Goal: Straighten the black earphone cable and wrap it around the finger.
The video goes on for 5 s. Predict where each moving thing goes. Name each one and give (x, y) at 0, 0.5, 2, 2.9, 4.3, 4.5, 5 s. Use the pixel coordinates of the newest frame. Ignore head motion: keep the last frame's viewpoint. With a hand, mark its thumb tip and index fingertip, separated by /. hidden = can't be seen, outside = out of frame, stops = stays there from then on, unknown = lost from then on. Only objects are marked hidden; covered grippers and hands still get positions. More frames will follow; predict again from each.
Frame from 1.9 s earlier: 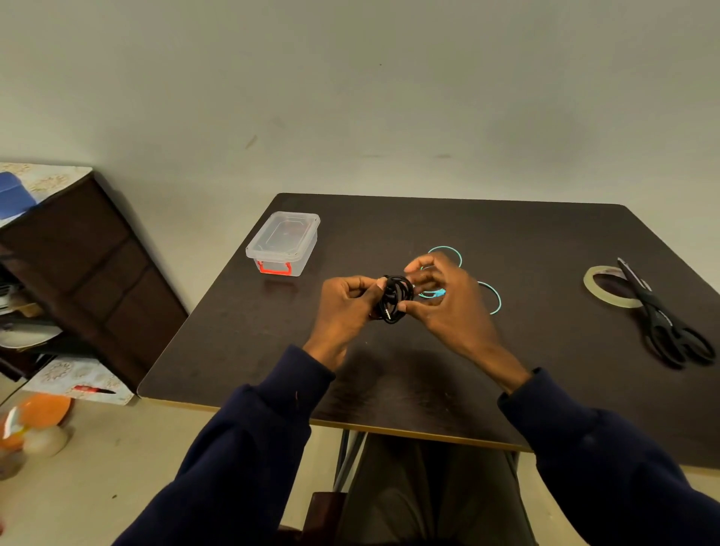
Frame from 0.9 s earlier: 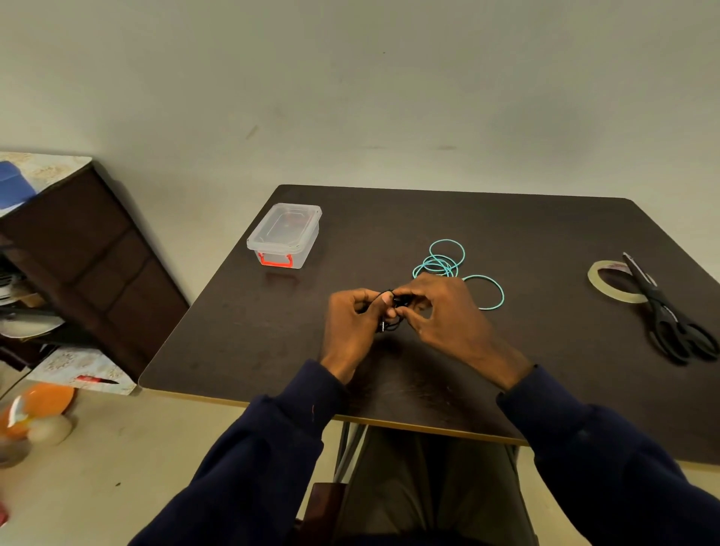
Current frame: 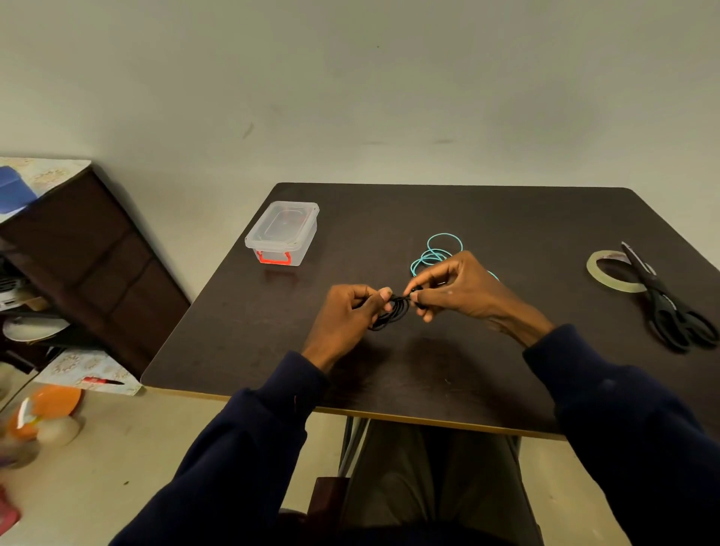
black earphone cable: (390, 311) (382, 310) (384, 317) (388, 310) (383, 309) (383, 305) (376, 306)
left hand: (387, 289)/(391, 306) (372, 285)/(381, 307) (376, 326)/(385, 312) (375, 309)/(381, 300) (378, 300)/(381, 304) (365, 297)/(378, 307) (374, 308)/(379, 317)
right hand: (416, 297)/(409, 294) (414, 289)/(405, 285) (392, 302)/(389, 291) (394, 294)/(389, 285) (384, 286)/(381, 277) (387, 290)/(383, 278) (386, 291)/(381, 285)

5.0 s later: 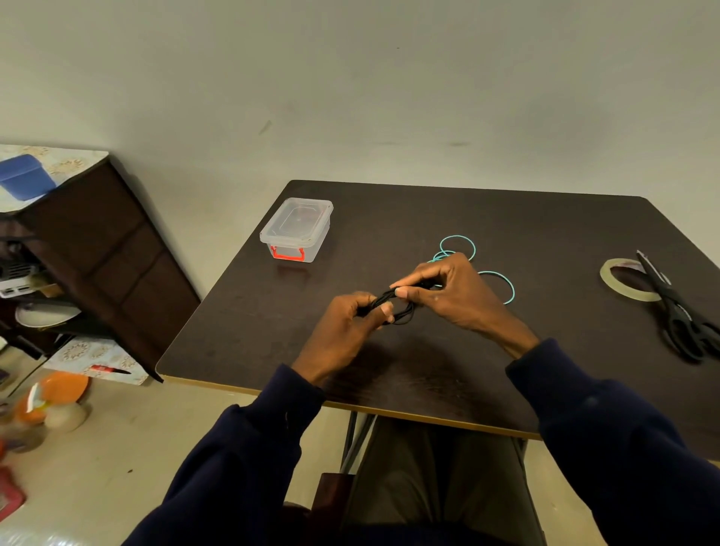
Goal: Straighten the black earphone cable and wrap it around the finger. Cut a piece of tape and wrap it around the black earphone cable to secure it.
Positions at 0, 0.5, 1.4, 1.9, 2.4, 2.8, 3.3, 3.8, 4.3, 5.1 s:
black earphone cable: (390, 305) (384, 302) (394, 292) (412, 305) (419, 303) (437, 299) (448, 300) (476, 288) (471, 279) (476, 286)
roll of masking tape: (632, 279) (632, 279) (632, 279) (632, 279) (632, 279) (632, 279) (632, 279) (625, 272) (619, 266) (611, 256)
left hand: (389, 306)/(392, 316) (373, 298)/(378, 292) (375, 287)/(380, 287) (402, 302)/(410, 297) (408, 293)/(414, 301) (429, 291)/(438, 298) (442, 290)/(452, 297) (469, 282)/(476, 288) (466, 275)/(474, 281) (470, 279)/(479, 285)
right hand: (401, 291)/(396, 284) (399, 285)/(394, 280) (411, 283)/(403, 269) (416, 290)/(410, 281) (420, 285)/(416, 280) (455, 270)/(442, 271) (484, 284)/(471, 287) (614, 279)/(602, 274) (619, 290)/(606, 278) (610, 274)/(613, 255)

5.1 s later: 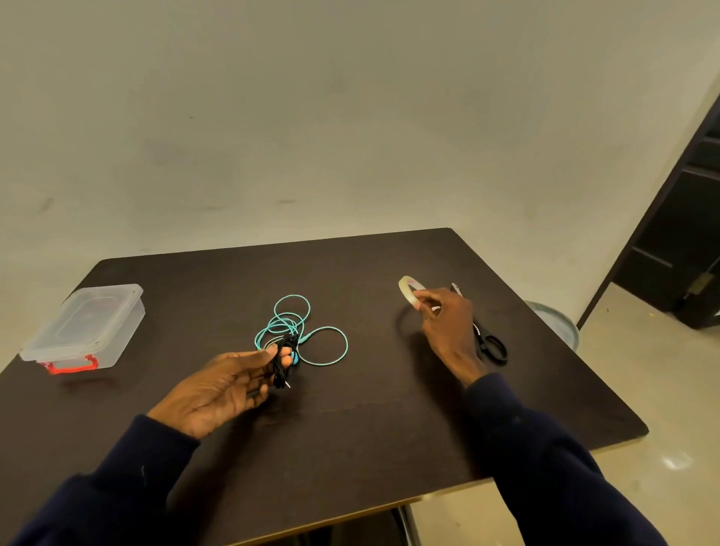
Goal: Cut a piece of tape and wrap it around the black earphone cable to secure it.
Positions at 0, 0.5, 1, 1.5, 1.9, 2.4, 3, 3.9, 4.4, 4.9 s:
black earphone cable: (282, 361) (281, 351) (282, 350) (273, 357) (249, 394) (246, 412) (235, 416) stops
roll of masking tape: (414, 294) (348, 332) (301, 360) (294, 357) (306, 349) (306, 351) (278, 367) (253, 372) (251, 347) (260, 311)
left hand: (280, 353)/(295, 354) (285, 341)/(294, 344) (300, 339)/(296, 341) (286, 349)/(284, 352) (245, 392)/(258, 392) (241, 405)/(243, 410) (237, 378)/(245, 345) (246, 346)/(255, 331) (235, 329)/(240, 315) (251, 295)/(256, 282)
right hand: (420, 308)/(418, 291) (359, 331)/(357, 326) (311, 353)/(303, 363) (305, 377)/(297, 375) (320, 367)/(312, 363) (319, 368)/(311, 363) (297, 352)/(291, 358) (270, 351)/(265, 361) (268, 334)/(259, 342) (270, 298)/(268, 325)

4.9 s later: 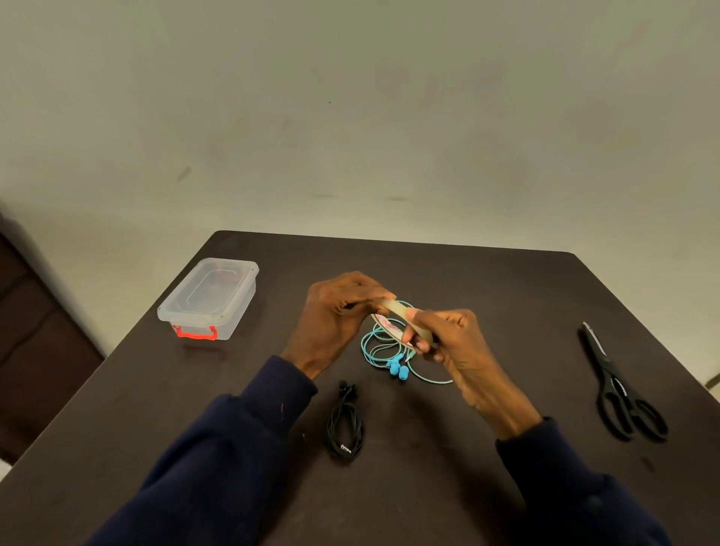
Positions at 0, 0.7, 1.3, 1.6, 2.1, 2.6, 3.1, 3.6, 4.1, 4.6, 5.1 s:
roll of masking tape: (402, 324) (387, 318) (391, 324) (388, 319) (397, 320) (390, 319) (387, 334) (393, 343) (389, 348) (383, 349) (390, 358)
left hand: (385, 301)/(392, 288) (368, 296)/(373, 286) (369, 308)/(376, 293) (366, 301)/(372, 287) (377, 303)/(381, 289) (367, 301)/(367, 287) (368, 308)/(372, 294) (373, 315)/(373, 303) (371, 322)/(371, 309) (364, 326)/(366, 310) (372, 336)/(374, 314)
right hand: (406, 309)/(401, 338) (401, 316)/(384, 329) (397, 311)/(395, 338) (400, 313)/(382, 328) (395, 302)/(402, 339) (411, 308)/(391, 318) (402, 321)/(386, 335) (404, 326)/(393, 350) (405, 344)/(386, 356) (403, 349)/(381, 347) (403, 335)/(385, 349)

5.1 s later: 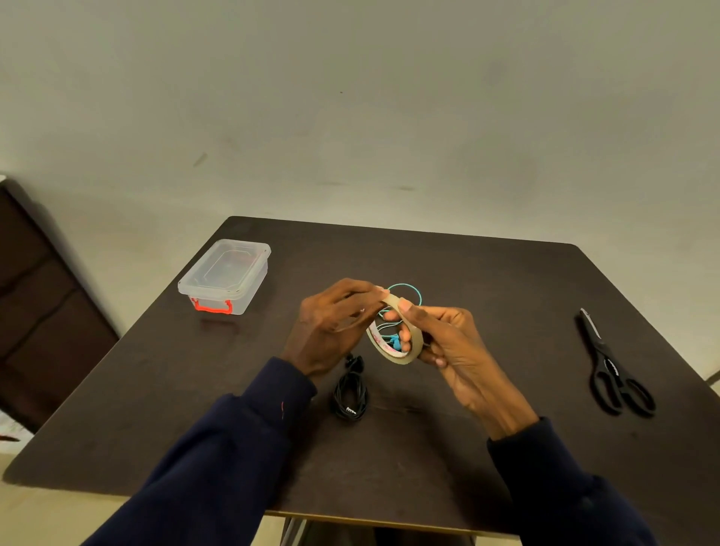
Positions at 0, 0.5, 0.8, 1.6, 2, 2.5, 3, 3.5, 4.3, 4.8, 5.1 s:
roll of masking tape: (394, 329) (380, 307) (375, 311) (377, 311) (377, 310) (382, 313) (385, 311) (383, 317) (376, 308) (378, 308) (375, 313)
left hand: (377, 310)/(380, 289) (362, 286)/(358, 274) (359, 292)/(352, 279) (359, 292)/(354, 275) (360, 291)/(354, 279) (363, 293)/(357, 286) (369, 297)/(369, 273) (367, 300)/(362, 278) (361, 292)/(355, 284) (365, 293)/(358, 270) (357, 293)/(355, 280)
right hand: (406, 307)/(389, 321) (392, 296)/(375, 306) (387, 300)/(368, 302) (389, 302)/(369, 305) (389, 302)/(370, 301) (396, 308)/(380, 317) (392, 304)/(376, 306) (397, 305)/(380, 315) (393, 308)/(375, 303) (388, 295)/(376, 308) (388, 303)/(373, 312)

